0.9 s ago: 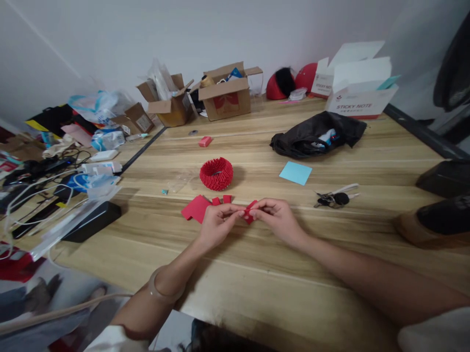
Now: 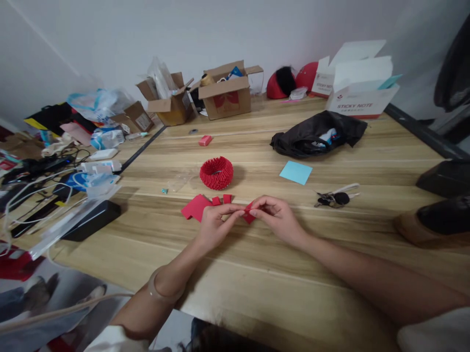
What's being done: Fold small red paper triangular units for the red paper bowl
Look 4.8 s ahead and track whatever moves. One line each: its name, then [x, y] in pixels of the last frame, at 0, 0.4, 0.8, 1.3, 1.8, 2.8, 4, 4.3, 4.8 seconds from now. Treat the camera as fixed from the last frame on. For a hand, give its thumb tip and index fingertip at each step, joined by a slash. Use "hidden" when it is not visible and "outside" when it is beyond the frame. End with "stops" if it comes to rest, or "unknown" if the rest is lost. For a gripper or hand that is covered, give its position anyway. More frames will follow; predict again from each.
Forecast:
small red paper square: [249, 213] [249, 213] [249, 213] [249, 213] [248, 213] [216, 203] [233, 204] [237, 209] [243, 218]
small red paper square: [250, 211] [251, 212] [251, 211] [251, 210] [251, 211] [250, 208] [254, 206] [256, 208] [257, 202]
left hand: [243, 214]/[246, 208] [245, 216]/[247, 210] [247, 216]/[244, 215] [247, 216]/[244, 219] [244, 214]/[240, 219] [227, 199]/[228, 193] [233, 199]/[232, 209] [238, 204]/[239, 211] [248, 216]/[245, 212]
right hand: [250, 211]/[252, 214] [250, 210]/[252, 214] [249, 213]/[250, 214] [249, 214]/[250, 218] [248, 215]/[249, 216] [253, 207]/[247, 213] [255, 206]/[257, 207] [256, 206]/[253, 202] [244, 224]/[247, 219]

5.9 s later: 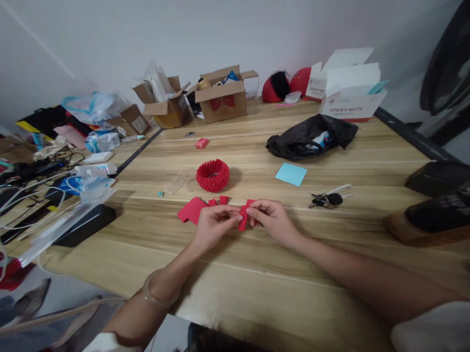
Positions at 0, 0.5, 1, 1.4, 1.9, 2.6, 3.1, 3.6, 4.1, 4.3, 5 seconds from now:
right hand: [245, 211]/[247, 216] [245, 212]/[247, 216] [248, 207]/[250, 217] [243, 214]/[246, 223] [239, 221]/[244, 230] [246, 214]/[248, 218] [242, 221]/[241, 219] [245, 216]/[245, 216] [244, 218]/[244, 214] [244, 217]/[244, 215] [247, 215]/[247, 217]

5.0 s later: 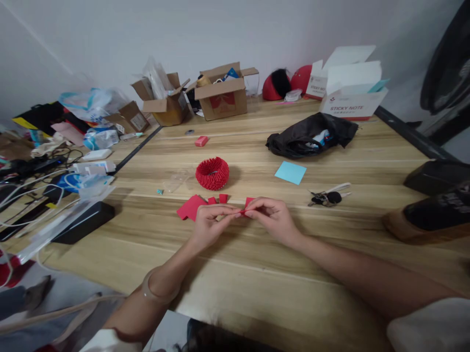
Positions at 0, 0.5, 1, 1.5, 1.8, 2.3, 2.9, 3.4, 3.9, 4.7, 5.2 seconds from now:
small red paper square: [242, 212] [242, 212] [237, 207] [231, 210] hidden hidden hidden hidden hidden hidden hidden
small red paper square: [250, 201] [250, 201] [251, 208] [248, 205] [241, 214] [239, 211] [243, 213] [244, 215] [244, 215] [242, 212] [240, 209]
left hand: [240, 216]/[242, 214] [240, 216]/[242, 213] [236, 210]/[239, 208] [229, 212]/[237, 200] [239, 214]/[241, 206] [236, 210]/[234, 210] [242, 216]/[242, 208] [242, 217]/[245, 207] [242, 216]/[245, 206] [239, 215]/[242, 210] [240, 212]/[234, 196]
right hand: [246, 212]/[246, 214] [244, 215]/[245, 216] [246, 215]/[244, 205] [245, 209]/[241, 204] [241, 214]/[236, 213] [241, 215]/[239, 217] [244, 210]/[245, 217] [244, 209]/[247, 219] [244, 209]/[246, 219] [242, 214]/[244, 223] [244, 214]/[244, 219]

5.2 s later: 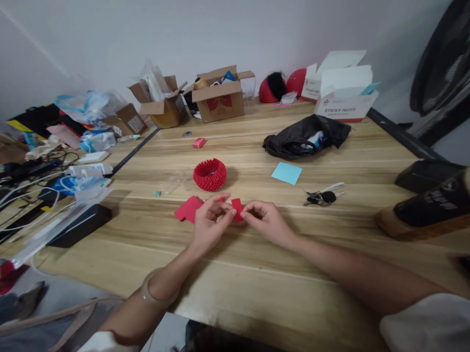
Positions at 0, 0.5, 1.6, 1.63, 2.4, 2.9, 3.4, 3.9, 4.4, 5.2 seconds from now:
left hand: [237, 212]/[231, 197] [236, 211]/[237, 212] [237, 215]/[239, 207] [237, 215]/[239, 206] [239, 214]/[240, 209] stops
right hand: [241, 214]/[242, 220] [243, 210]/[243, 215] stops

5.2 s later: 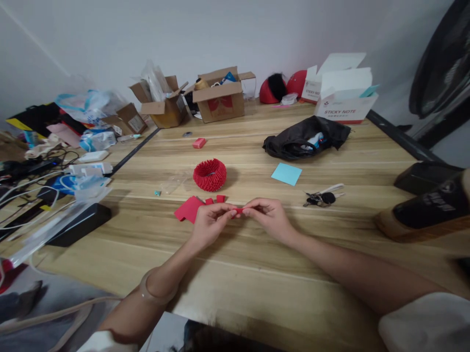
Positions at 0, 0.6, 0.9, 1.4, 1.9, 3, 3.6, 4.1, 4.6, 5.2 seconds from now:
small red paper square: [239, 210] [239, 209] [242, 204] stops
small red paper square: hidden hidden [195, 209] [194, 203] [195, 202] [232, 214] [234, 214] [239, 215] stops
small red paper square: hidden hidden hidden hidden hidden [229, 216] [232, 215] [230, 217] [226, 209] [233, 231]
left hand: [239, 213]/[240, 211] [228, 208]/[230, 203] [198, 197]/[199, 196] [194, 209]/[195, 202] [189, 196]/[192, 202] [239, 212]/[238, 213] [235, 209]/[233, 209] [238, 214]/[237, 213] [226, 207]/[230, 202] [238, 213]/[240, 220]
right hand: [243, 210]/[242, 213] [243, 210]/[243, 212] [243, 208]/[249, 212] [243, 206]/[251, 211] [244, 206]/[251, 211] [240, 214]/[241, 221] [243, 208]/[247, 211] [239, 215]/[240, 212] [240, 211]/[243, 215] [240, 212]/[242, 218]

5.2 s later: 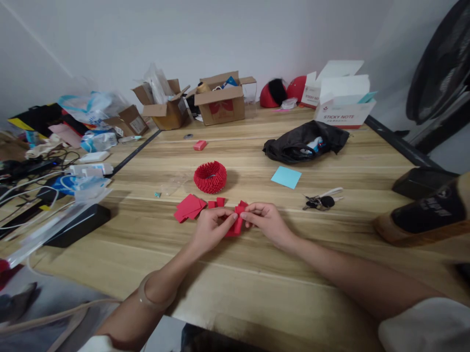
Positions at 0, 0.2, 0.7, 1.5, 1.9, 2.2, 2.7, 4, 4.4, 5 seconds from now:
right hand: [240, 214]/[242, 220] [240, 213]/[242, 221] [242, 212]/[242, 220] [241, 213]/[243, 221] [240, 212]/[243, 222] [241, 212]/[243, 222] [243, 210]/[245, 218] [236, 219]/[240, 225] [235, 222]/[242, 229] [233, 226]/[244, 233]

